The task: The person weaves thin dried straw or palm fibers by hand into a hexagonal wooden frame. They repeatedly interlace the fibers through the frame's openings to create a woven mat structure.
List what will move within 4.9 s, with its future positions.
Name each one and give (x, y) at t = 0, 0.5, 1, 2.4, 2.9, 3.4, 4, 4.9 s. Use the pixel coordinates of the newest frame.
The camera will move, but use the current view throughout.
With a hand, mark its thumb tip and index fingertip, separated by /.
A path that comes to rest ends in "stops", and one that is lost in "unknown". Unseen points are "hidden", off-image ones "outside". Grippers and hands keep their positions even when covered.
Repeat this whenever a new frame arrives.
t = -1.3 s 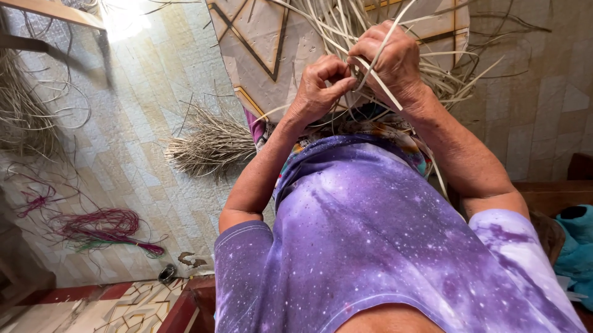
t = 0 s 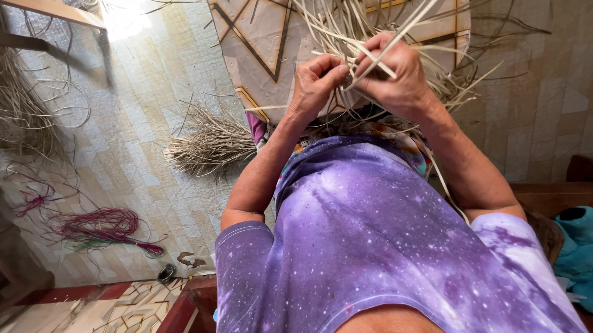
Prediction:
partly woven bunch of pale palm fibers: (359, 46) (362, 51) (375, 48) (375, 41) (371, 41) (346, 42) (347, 37) (349, 36)
left hand: (347, 68)/(346, 73) (347, 74)/(343, 80) (355, 75)/(348, 83) (353, 76)/(347, 76) (337, 80)/(334, 80) (324, 76)/(323, 76) (333, 81)/(334, 77) (339, 78)/(341, 70)
right hand: (354, 74)/(358, 70) (376, 86)/(373, 90) (417, 82)/(408, 83) (368, 77)/(358, 73) (408, 29)/(415, 16) unknown

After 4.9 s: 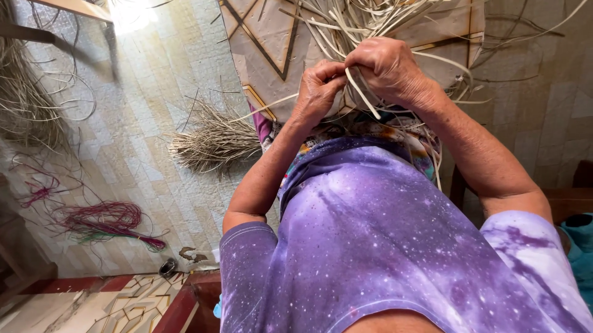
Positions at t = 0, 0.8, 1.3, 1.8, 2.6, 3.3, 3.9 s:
left hand: (349, 78)/(352, 70) (349, 73)/(352, 71) (353, 73)/(351, 73) (350, 73)/(352, 77) (352, 84)/(357, 80) (351, 73)/(355, 76) (349, 65)/(340, 71)
right hand: (345, 64)/(345, 66) (355, 74)/(350, 77) (353, 40)/(349, 48) (390, 15)/(383, 36) (364, 77)/(348, 83) (361, 55)/(358, 58) (360, 88)/(363, 91)

